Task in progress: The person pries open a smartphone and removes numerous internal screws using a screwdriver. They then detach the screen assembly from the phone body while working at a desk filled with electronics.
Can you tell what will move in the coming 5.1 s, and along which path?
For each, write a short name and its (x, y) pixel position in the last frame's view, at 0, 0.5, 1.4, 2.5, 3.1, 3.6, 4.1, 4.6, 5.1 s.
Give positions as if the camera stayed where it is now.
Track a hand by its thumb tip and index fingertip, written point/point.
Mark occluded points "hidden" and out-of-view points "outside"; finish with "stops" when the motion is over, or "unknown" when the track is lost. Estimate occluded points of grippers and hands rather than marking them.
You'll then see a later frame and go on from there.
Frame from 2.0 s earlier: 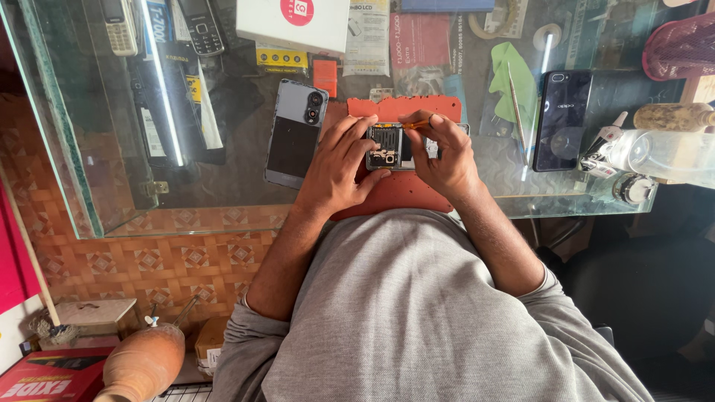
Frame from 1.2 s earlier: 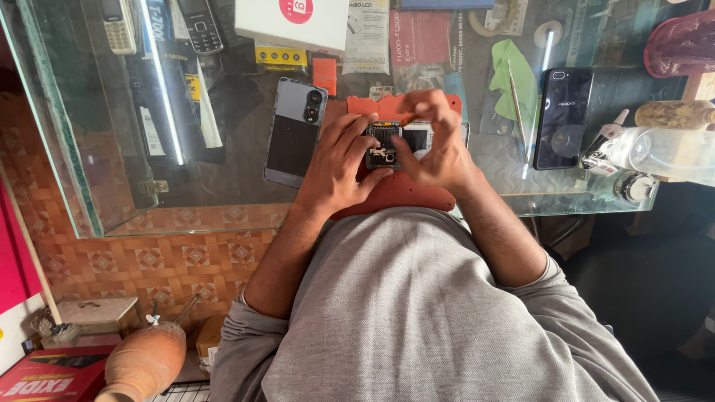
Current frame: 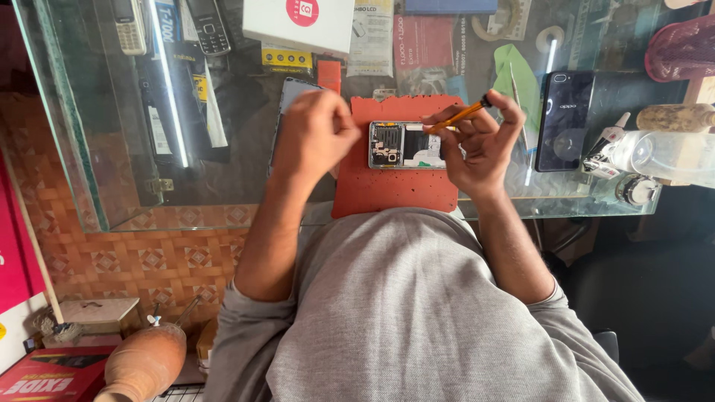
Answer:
orange screwdriver: (458, 116) (423, 111) (396, 118) (392, 114) (387, 114) (388, 112) (401, 115) (438, 111) (394, 118)
left hand: (347, 119)/(338, 115) (301, 133)/(303, 115) (391, 212)/(366, 146) (383, 218)/(359, 158) (390, 164)/(359, 105) (390, 176)/(360, 115) (373, 136)/(373, 125) (378, 117)/(372, 116) (308, 128)/(300, 116)
right hand: (444, 130)/(487, 95) (413, 124)/(449, 97) (389, 124)/(401, 114) (382, 115)/(387, 104) (401, 121)/(398, 107) (381, 117)/(390, 102) (404, 123)/(413, 104) (428, 120)/(456, 92) (393, 126)/(411, 107)

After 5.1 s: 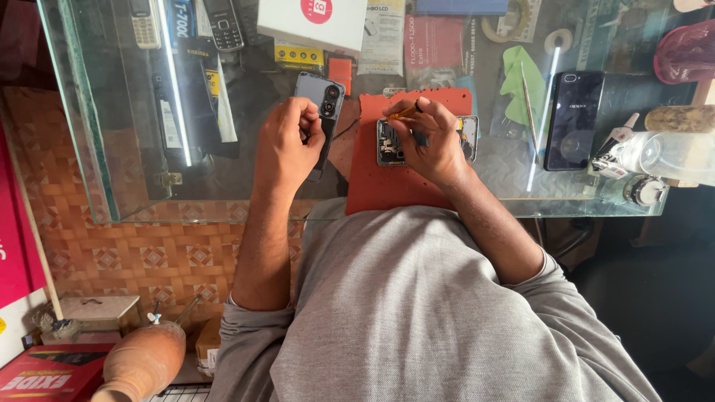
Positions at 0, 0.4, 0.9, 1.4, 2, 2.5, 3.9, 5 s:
orange screwdriver: (402, 113) (393, 119) hidden hidden hidden (395, 113) (408, 122) (387, 131)
left hand: (317, 123)/(310, 110) (313, 126)/(307, 114) (390, 172)/(355, 106) (390, 173)/(350, 106) (391, 174)/(352, 105) (393, 168)/(363, 101) (321, 113)/(314, 109) (386, 172)/(356, 103)
right hand: (400, 122)/(420, 101) (393, 128)/(403, 103) (388, 136)/(381, 133) (395, 122)/(387, 112) (394, 125)/(385, 112) (384, 129)/(410, 96) (397, 140)/(423, 110) (388, 142)/(391, 126)

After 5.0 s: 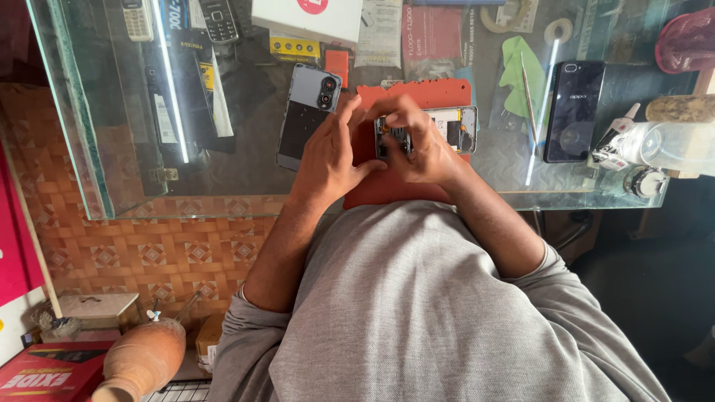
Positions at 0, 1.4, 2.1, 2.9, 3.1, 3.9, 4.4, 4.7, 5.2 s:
orange screwdriver: (388, 125) (416, 112) (460, 109) (426, 135) (417, 136) (405, 139) (400, 135) (410, 119) (410, 126)
opened smartphone body: (427, 133) (427, 133) (427, 133) (427, 133) (427, 133) (427, 133) (427, 133) (427, 133) (441, 117)
left hand: (386, 167)/(356, 97) (377, 140)/(371, 124) (376, 124)/(371, 116) (382, 172)/(370, 106) (385, 167)/(375, 105) (358, 212)/(358, 179) (364, 212)/(361, 177) (379, 201)/(371, 167) (400, 151)/(394, 85)
right hand: (389, 136)/(391, 120) (407, 127)/(431, 88) (439, 125)/(488, 80) (413, 142)/(445, 127) (406, 143)/(435, 125) (389, 161)/(396, 147) (394, 136)/(400, 120) (404, 119)/(414, 100) (412, 141)/(420, 119)

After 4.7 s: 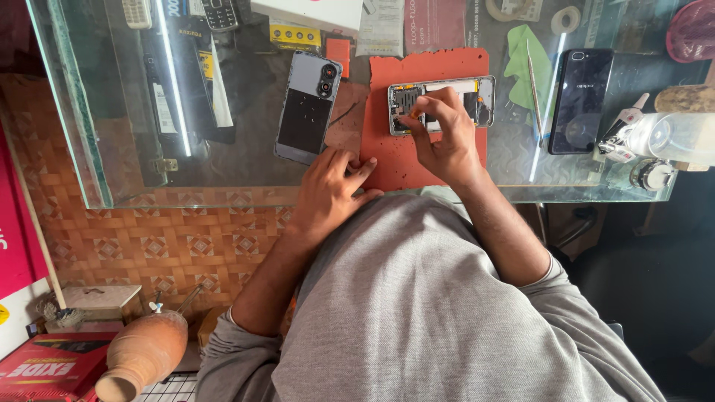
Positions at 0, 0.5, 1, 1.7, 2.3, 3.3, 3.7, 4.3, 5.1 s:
orange screwdriver: (413, 113) (414, 120) (425, 121) (463, 111) (421, 129) (408, 132) (410, 131) (414, 129) (444, 116)
left hand: (381, 197)/(374, 162) (403, 146)/(397, 77) (412, 150)/(403, 90) (401, 120)/(397, 112) (304, 124)/(299, 114) (395, 145)/(384, 81) (399, 137)/(385, 78) (391, 141)/(382, 128) (384, 138)/(379, 129)
right hand: (407, 113)/(417, 93) (415, 136)/(423, 112) (425, 124)/(435, 102) (451, 123)/(492, 87) (414, 138)/(439, 118) (394, 139)/(411, 116) (410, 144)/(402, 139) (407, 133)/(412, 109) (435, 128)/(465, 97)

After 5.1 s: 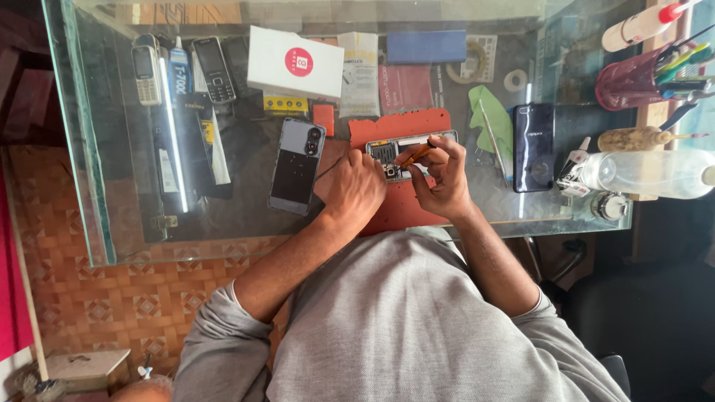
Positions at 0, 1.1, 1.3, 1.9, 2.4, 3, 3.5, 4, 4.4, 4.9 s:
orange screwdriver: (416, 155) (392, 169) (387, 168) (385, 165) (383, 172) (359, 174) (368, 182) (398, 175) (395, 167) (395, 162)
left hand: (368, 177)/(363, 170) (309, 153)/(297, 147) (295, 213)/(234, 213) (268, 336)/(204, 359) outside (271, 352)/(236, 372) (268, 253)/(243, 240) (385, 200)/(380, 141) (389, 181)/(378, 126) (383, 235)/(375, 182)
right hand: (411, 166)/(430, 138) (396, 177)/(394, 163) (388, 177)/(389, 171) (378, 175)/(390, 156) (377, 173)/(389, 159) (353, 176)/(360, 159) (384, 184)/(369, 179) (391, 193)/(403, 172) (393, 184)/(405, 163) (390, 172)/(400, 152)

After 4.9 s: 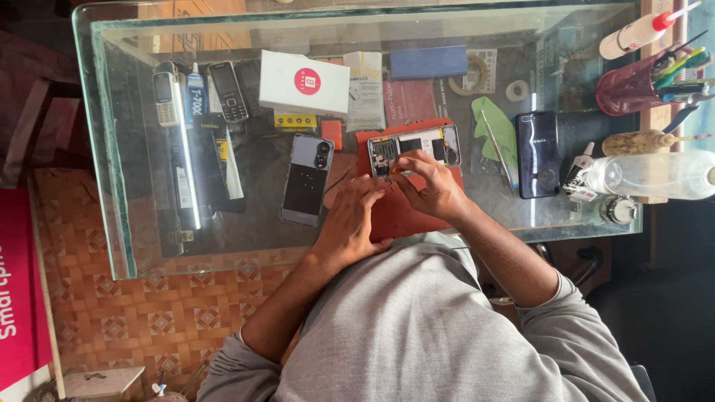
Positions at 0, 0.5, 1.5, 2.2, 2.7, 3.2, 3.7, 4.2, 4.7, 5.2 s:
orange screwdriver: (398, 169) (403, 155) (396, 167) (455, 143) (494, 145) (495, 144) (491, 150) (478, 152) (461, 153) (467, 149)
left hand: (391, 240)/(379, 187) (393, 197)/(366, 140) (390, 187)/(371, 129) (382, 166)/(378, 167) (347, 165)/(341, 162) (301, 167)/(309, 151) (414, 172)/(417, 130) (410, 174)/(417, 153) (410, 174)/(416, 154) (357, 152)/(368, 113)
right hand: (394, 179)/(401, 158) (395, 166)/(412, 146) (398, 171)/(393, 155) (445, 152)/(480, 120) (478, 152)/(523, 128) (483, 149)/(531, 129) (477, 157)/(515, 143) (465, 159)/(499, 146) (457, 165)/(463, 157) (454, 150)/(479, 132)

